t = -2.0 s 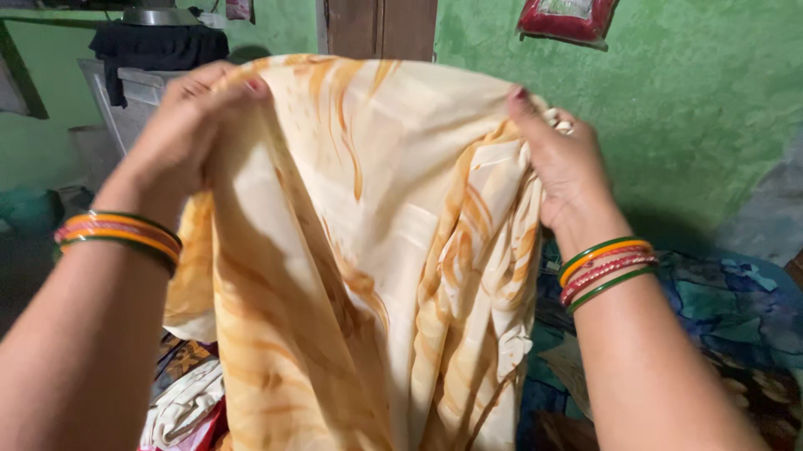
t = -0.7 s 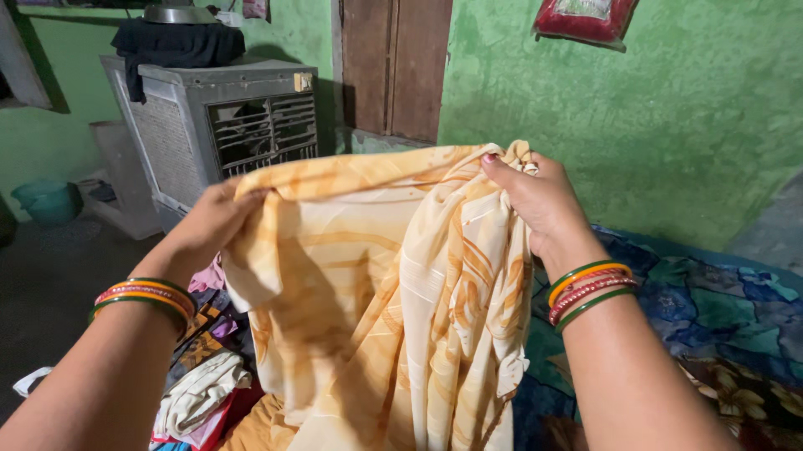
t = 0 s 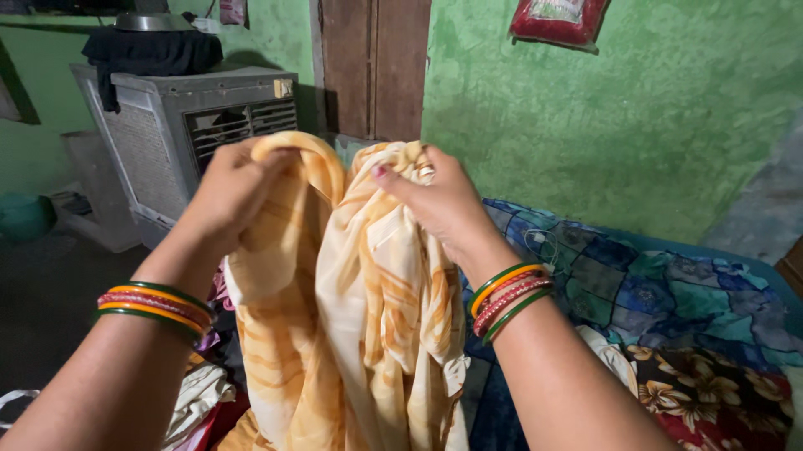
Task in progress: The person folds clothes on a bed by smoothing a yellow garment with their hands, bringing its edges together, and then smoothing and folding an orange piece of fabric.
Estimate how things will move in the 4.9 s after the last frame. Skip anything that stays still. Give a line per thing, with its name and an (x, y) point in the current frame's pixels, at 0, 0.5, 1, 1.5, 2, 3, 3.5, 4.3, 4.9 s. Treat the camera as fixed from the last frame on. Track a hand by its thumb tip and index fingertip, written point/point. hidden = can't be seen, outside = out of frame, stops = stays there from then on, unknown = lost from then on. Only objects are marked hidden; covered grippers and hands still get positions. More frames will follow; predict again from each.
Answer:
cream and yellow patterned garment: (351, 294) (356, 301) (361, 296) (361, 279) (373, 312) (357, 297) (370, 249) (346, 260) (324, 293)
left hand: (286, 147)/(299, 153) (320, 231)/(316, 214) (297, 234)/(277, 196) (272, 194)/(302, 189) (383, 268)/(388, 209) (327, 214)/(336, 198) (347, 361)/(351, 345) (378, 269)/(380, 252) (349, 296)/(342, 266)
right hand: (378, 165)/(387, 160) (365, 204)/(367, 199) (406, 184)/(409, 176) (412, 160)/(422, 158) (353, 174)/(344, 170) (327, 247)/(325, 196) (358, 144)/(359, 124) (322, 186)/(326, 164) (306, 317)/(309, 245)

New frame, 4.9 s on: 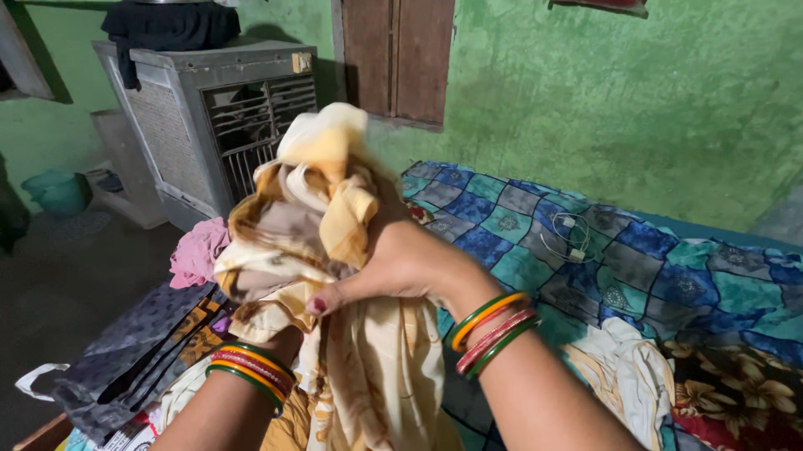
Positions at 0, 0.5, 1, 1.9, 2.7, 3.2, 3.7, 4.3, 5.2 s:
cream and yellow patterned garment: (345, 276) (381, 296) (357, 312) (373, 359) (389, 400) (396, 418) (396, 411) (401, 392) (397, 391)
left hand: (371, 279)/(363, 248) (358, 333)/(306, 308) (359, 301)/(387, 341) (343, 396)/(357, 409) outside outside outside (375, 404)/(344, 389) (381, 419)/(379, 404)
right hand: (327, 302)/(329, 225) (396, 227)/(391, 199) (389, 274)/(376, 253) (343, 417)/(341, 381) outside outside outside (381, 402)/(415, 391) (382, 385)/(382, 389)

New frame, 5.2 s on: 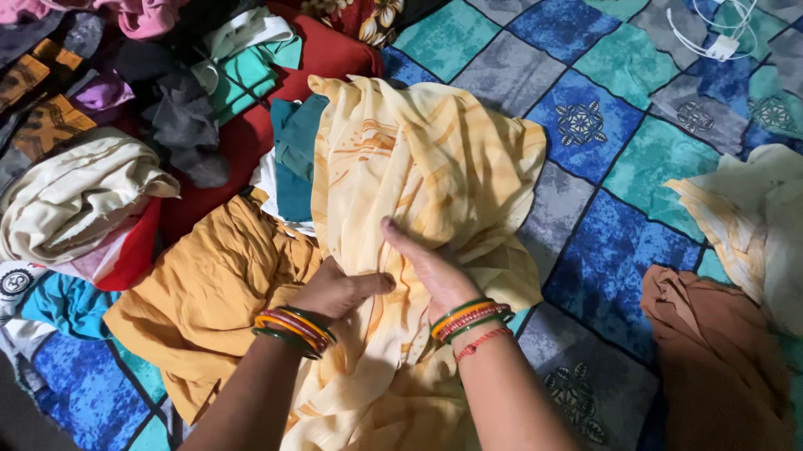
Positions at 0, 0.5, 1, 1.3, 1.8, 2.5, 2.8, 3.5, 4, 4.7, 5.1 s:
cream and yellow patterned garment: (414, 238) (415, 245) (411, 261) (413, 255) (411, 233) (427, 246) (429, 187) (416, 204) (422, 294) (430, 305) (426, 293)
left hand: (386, 280)/(385, 254) (388, 320)/(312, 229) (377, 268)/(373, 210) (377, 262)/(373, 212) (287, 236)/(389, 253) (425, 228)/(429, 146) (437, 62)/outside (348, 287)/(362, 255) (340, 295)/(352, 266) (411, 333)/(410, 287) (388, 270)/(373, 263)
right hand: (390, 230)/(391, 231) (383, 238)/(391, 206) (441, 227)/(485, 189) (372, 270)/(375, 188) (416, 243)/(406, 178) (425, 209)/(426, 132) (459, 79)/outside (381, 341)/(367, 308) outside/(357, 432) (416, 305)/(431, 269) (448, 255)/(449, 240)

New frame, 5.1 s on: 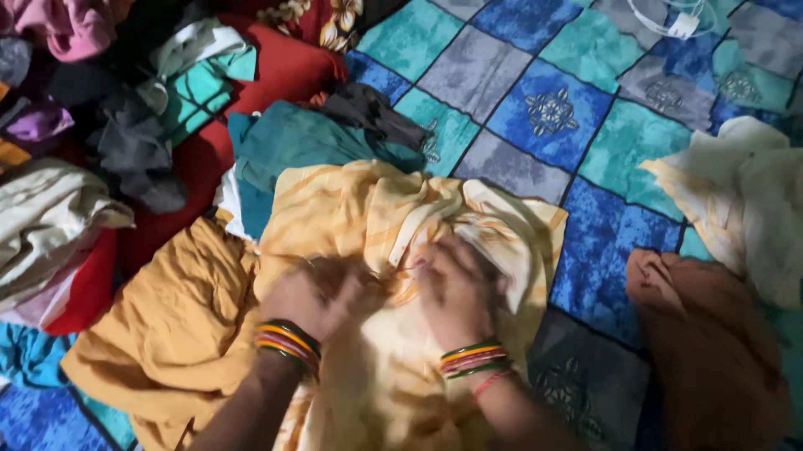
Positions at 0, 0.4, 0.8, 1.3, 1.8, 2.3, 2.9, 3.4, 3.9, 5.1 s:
cream and yellow patterned garment: (401, 301) (398, 303) (394, 304) (403, 312) (382, 384) (369, 417) (375, 390) (379, 399) (380, 405) (379, 317)
left hand: (359, 280)/(346, 273) (379, 214)/(336, 166) (393, 237)/(373, 210) (401, 245)/(390, 220) (355, 381)/(341, 308) (362, 370)/(355, 317) (358, 377)/(358, 332) (347, 382)/(352, 336) (381, 388)/(381, 339) (283, 254)/(306, 260)
right hand: (419, 259)/(421, 242) (444, 184)/(433, 187) (394, 233)/(411, 225) (415, 241)/(420, 236) (365, 378)/(385, 332) outside/(358, 426) (360, 370)/(357, 322) (369, 367)/(365, 319) outside (416, 268)/(414, 276)

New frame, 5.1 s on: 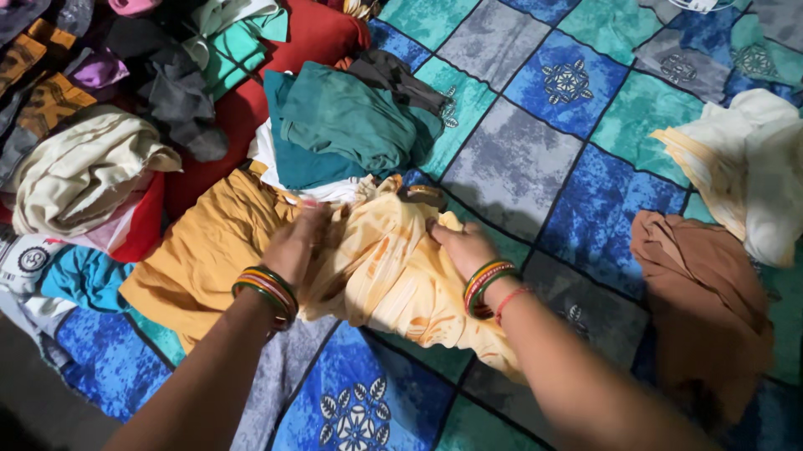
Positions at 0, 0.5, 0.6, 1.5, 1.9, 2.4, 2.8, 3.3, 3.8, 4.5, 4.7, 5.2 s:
cream and yellow patterned garment: (395, 269) (416, 263) (427, 262) (417, 294) (314, 224) (250, 228) (263, 213) (271, 213) (273, 211) (258, 210) (252, 207) (248, 205)
left hand: (309, 207)/(327, 217) (380, 236)/(368, 227) (379, 243)/(373, 221) (385, 249)/(357, 264) (229, 176)/(215, 197) (181, 236)/(102, 201) (234, 212)/(215, 184) (232, 214)/(207, 191) (227, 215)/(201, 194) (207, 195)/(183, 182) (197, 189)/(177, 176) (251, 178)/(229, 156)
right hand: (430, 224)/(427, 233) (412, 224)/(418, 187) (387, 256)/(398, 212) (443, 265)/(437, 273) (335, 171)/(342, 194) (237, 186)/(264, 170) (219, 175)/(228, 125) (235, 180)/(226, 158) (232, 180)/(228, 162) (248, 153)/(272, 150) (259, 147)/(274, 153) (255, 143)/(270, 142)

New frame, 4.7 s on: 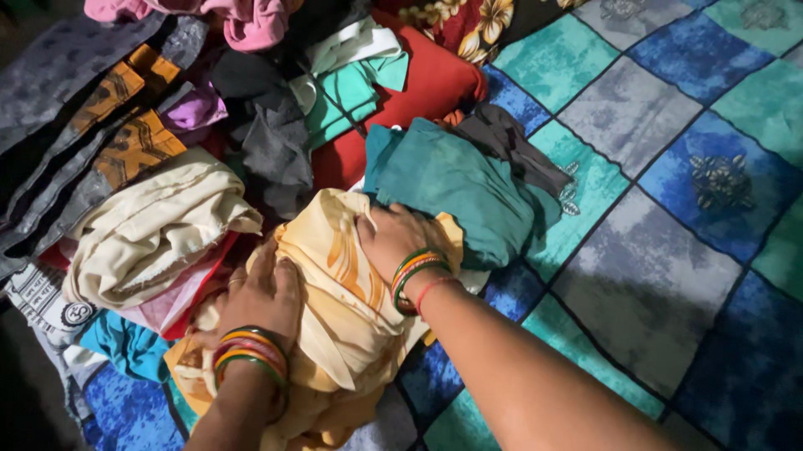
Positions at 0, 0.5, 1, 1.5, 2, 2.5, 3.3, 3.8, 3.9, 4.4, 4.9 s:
left hand: (286, 263)/(266, 238) (346, 257)/(324, 225) (339, 259)/(325, 226) (336, 254)/(317, 222) (478, 266)/(447, 206) (722, 346)/(693, 277) outside/(779, 414) outside/(800, 412) outside (706, 344)/(628, 336) outside
right hand: (358, 219)/(370, 222) (357, 218)/(370, 213) (340, 240)/(333, 217) (337, 257)/(338, 208) (490, 275)/(501, 218) (781, 331)/(800, 280) outside outside outside outside unknown

